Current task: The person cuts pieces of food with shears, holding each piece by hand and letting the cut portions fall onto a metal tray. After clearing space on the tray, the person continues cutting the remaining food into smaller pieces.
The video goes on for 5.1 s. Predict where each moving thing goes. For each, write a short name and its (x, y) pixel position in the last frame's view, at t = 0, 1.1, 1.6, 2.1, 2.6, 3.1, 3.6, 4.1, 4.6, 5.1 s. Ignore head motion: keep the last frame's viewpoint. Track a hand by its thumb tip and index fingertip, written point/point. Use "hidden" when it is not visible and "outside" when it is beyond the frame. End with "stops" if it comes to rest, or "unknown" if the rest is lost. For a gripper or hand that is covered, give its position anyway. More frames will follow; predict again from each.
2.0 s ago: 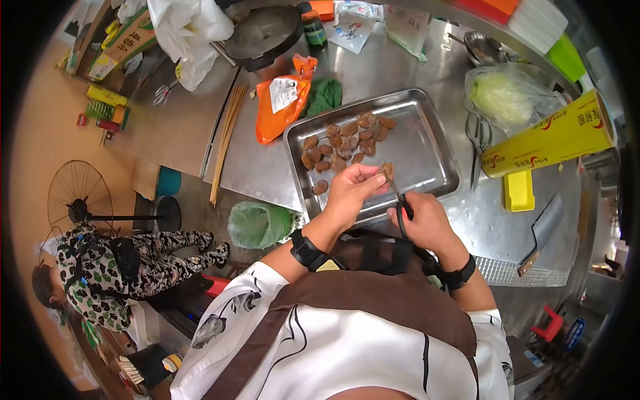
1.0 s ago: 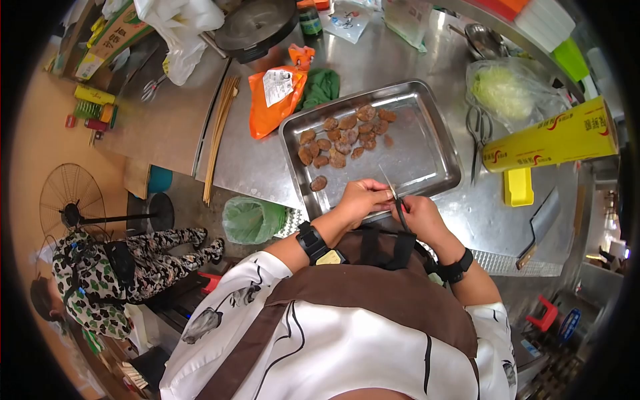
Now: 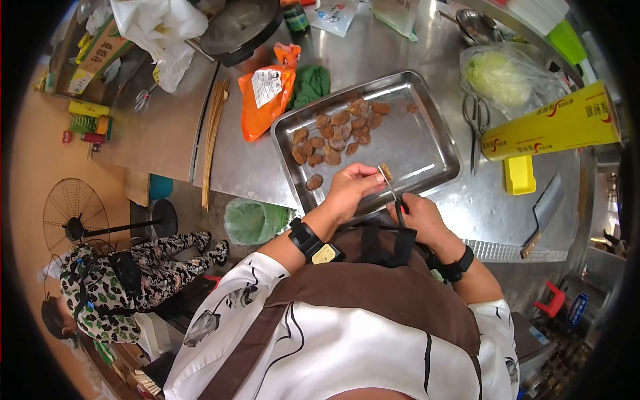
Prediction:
black-handled kitchen shears: (396, 200) (415, 195) (397, 202) (400, 197) (398, 192) (395, 202) (396, 207) (397, 206) (395, 207) (392, 210)
brown dried fig: (384, 173) (365, 160) stops
brown dried fig: (314, 182) hidden (344, 164) (364, 165) (376, 172) (380, 175) (382, 178) (379, 182) stops
left hand: (379, 176)/(377, 173) (321, 179)/(319, 166) (338, 161)/(352, 155) (362, 172)/(369, 159) (374, 179)/(376, 168) (376, 179)/(376, 173) (377, 183)/(378, 179) (372, 183)/(374, 180) stops
right hand: (389, 207)/(405, 211) (406, 201)/(421, 215) (390, 214)/(407, 218) (389, 208)/(408, 210) (391, 206)/(410, 203) (387, 211)/(405, 212) (388, 216)/(401, 220) (389, 214)/(406, 221) (385, 220)/(407, 219) (384, 221)/(402, 224)

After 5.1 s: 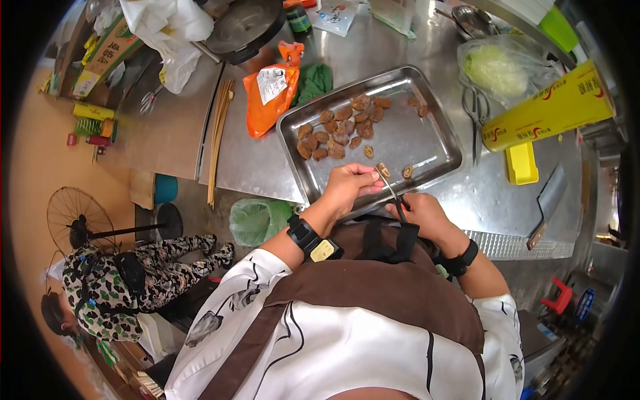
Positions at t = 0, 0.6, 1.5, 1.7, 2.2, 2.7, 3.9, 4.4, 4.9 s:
black-handled kitchen shears: (396, 198) (407, 192) (399, 186) (396, 185) (396, 184) (396, 188) stops
brown dried fig: (336, 151) (336, 151) (361, 144) (367, 151) (379, 154) (378, 158) (382, 158) (384, 170) (384, 160)
left hand: (375, 173)/(375, 172) (362, 163)/(360, 156) (354, 147)/(358, 145) (362, 156)/(364, 153) (376, 159)/(374, 156) (376, 164)/(371, 161) (379, 162)/(376, 161) (382, 168)/(380, 167) (379, 163)/(377, 160)
right hand: (389, 208)/(407, 212) (397, 197)/(412, 207) (388, 198)/(409, 201) (384, 198)/(407, 199) (383, 195)/(403, 201) (385, 199)/(402, 205) (385, 199)/(403, 205) (390, 194)/(406, 201) (389, 200)/(408, 205)

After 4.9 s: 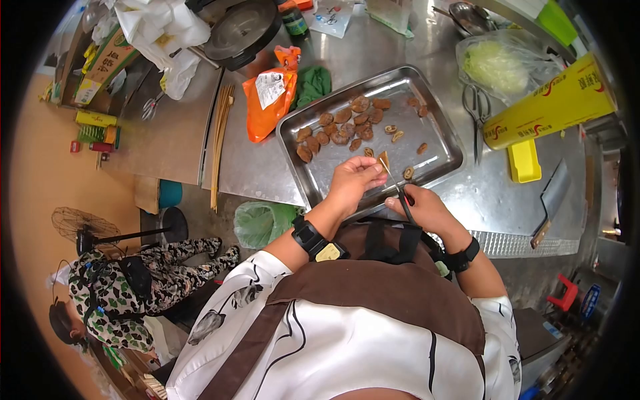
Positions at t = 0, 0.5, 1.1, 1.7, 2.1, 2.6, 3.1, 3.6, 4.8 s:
black-handled kitchen shears: (400, 192) (397, 195) (397, 194) (402, 187) (404, 176) (399, 144) (398, 161) (407, 152) (401, 177)
brown dried fig: (383, 162) (382, 164) (381, 176) hidden hidden hidden hidden hidden hidden
brown dried fig: (304, 153) (304, 153) (304, 153) (328, 155) (348, 156) (372, 162) (399, 169) (399, 160) (374, 145)
left hand: (378, 166)/(376, 162) (377, 168)/(376, 165) (380, 174)/(378, 172) (309, 155)/(309, 141) (344, 147)/(349, 144) (385, 157)/(388, 145) (395, 175)/(398, 166) (390, 161)/(392, 151) (367, 150)/(365, 141)
right hand: (388, 203)/(408, 207) (386, 204)/(404, 211) (386, 203)/(403, 212) (393, 198)/(408, 210) (392, 191)/(403, 200) (387, 163)/(400, 166) (392, 178)/(401, 177) (399, 168)/(408, 170) (387, 198)/(412, 194)

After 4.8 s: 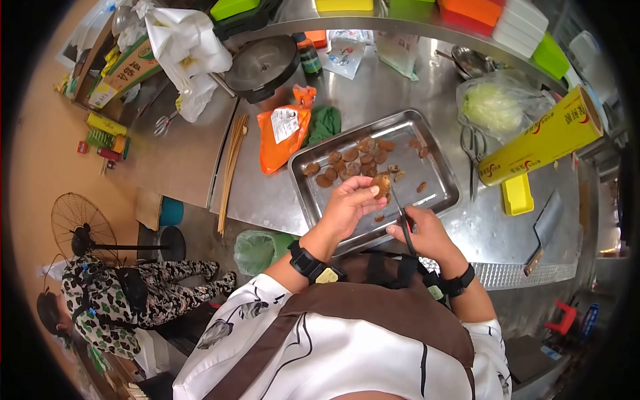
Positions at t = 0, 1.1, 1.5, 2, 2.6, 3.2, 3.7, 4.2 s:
black-handled kitchen shears: (403, 213) (399, 219) (406, 220) (400, 225) (399, 225) (400, 224) (397, 227) (393, 235)
brown dried fig: (381, 185) (388, 199) (383, 194) (386, 195) (385, 194) (387, 207) (385, 201) (380, 212)
left hand: (374, 189)/(373, 181) (383, 202)/(383, 198) (379, 199)/(382, 193) (382, 200)/(381, 195) (382, 199)/(379, 195) (383, 208)/(382, 203) (381, 204)/(379, 198) (377, 212)/(376, 208)
right hand: (390, 231)/(412, 228) (391, 230)/(409, 234) (396, 231)/(414, 236) (389, 237)/(409, 240) (389, 236)/(407, 240) (390, 233)/(406, 241) (386, 241)/(406, 243) (384, 246)/(404, 248)

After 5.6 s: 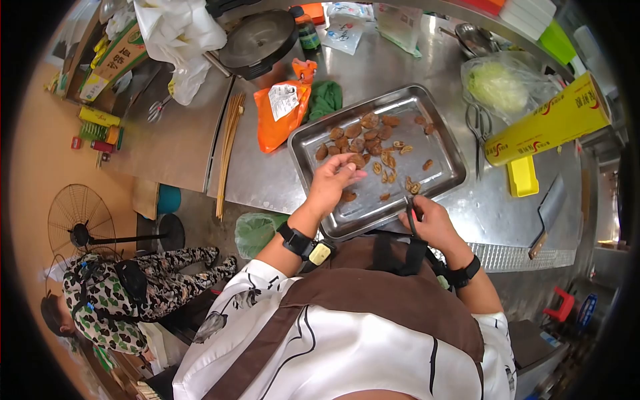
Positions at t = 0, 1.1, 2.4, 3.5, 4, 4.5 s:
black-handled kitchen shears: (408, 202) (405, 199) (406, 199) (421, 195) (411, 203) (420, 166)
brown dried fig: (356, 161) (390, 169) (392, 172) hidden hidden hidden
brown dried fig: (321, 152) (321, 152) (321, 152) hidden hidden (391, 162)
left hand: (352, 165)/(355, 156) (385, 171)/(386, 167) (389, 177)/(385, 170) (332, 159)/(331, 144) (328, 160)/(330, 142) (374, 154)/(389, 166)
right hand: (403, 216)/(418, 215) (396, 209)/(414, 213) (398, 206)/(409, 219) (412, 199)/(419, 215) (402, 207)/(414, 219) (400, 182)/(405, 170)

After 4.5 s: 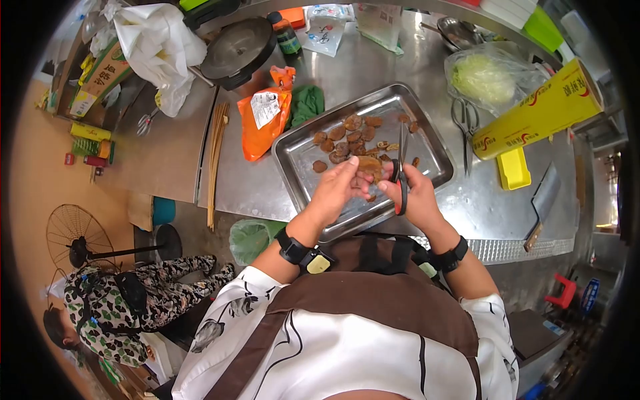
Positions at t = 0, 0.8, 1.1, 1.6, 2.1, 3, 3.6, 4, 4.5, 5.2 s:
black-handled kitchen shears: (401, 167) (403, 170) (402, 170) (384, 188) (385, 189) (387, 192) (390, 204) stops
brown dried fig: (368, 167) (382, 184) (376, 178) (366, 164) (367, 163) (372, 172) (369, 177) (369, 179) (368, 185) (363, 179)
left hand: (353, 159)/(370, 169) (378, 189)/(380, 184) (369, 178)/(371, 175) (360, 166)/(361, 164) (361, 165)/(363, 164) (367, 173)/(367, 172) (367, 179)/(365, 175) (365, 182)/(363, 177) (366, 186)/(364, 183) (358, 179)/(356, 172)
right hand: (380, 185)/(386, 172) (388, 190)/(389, 183) (387, 186)/(392, 182) (371, 206)/(393, 207) (372, 207)/(396, 206) (378, 202)/(396, 208) (380, 220)/(398, 219) stops

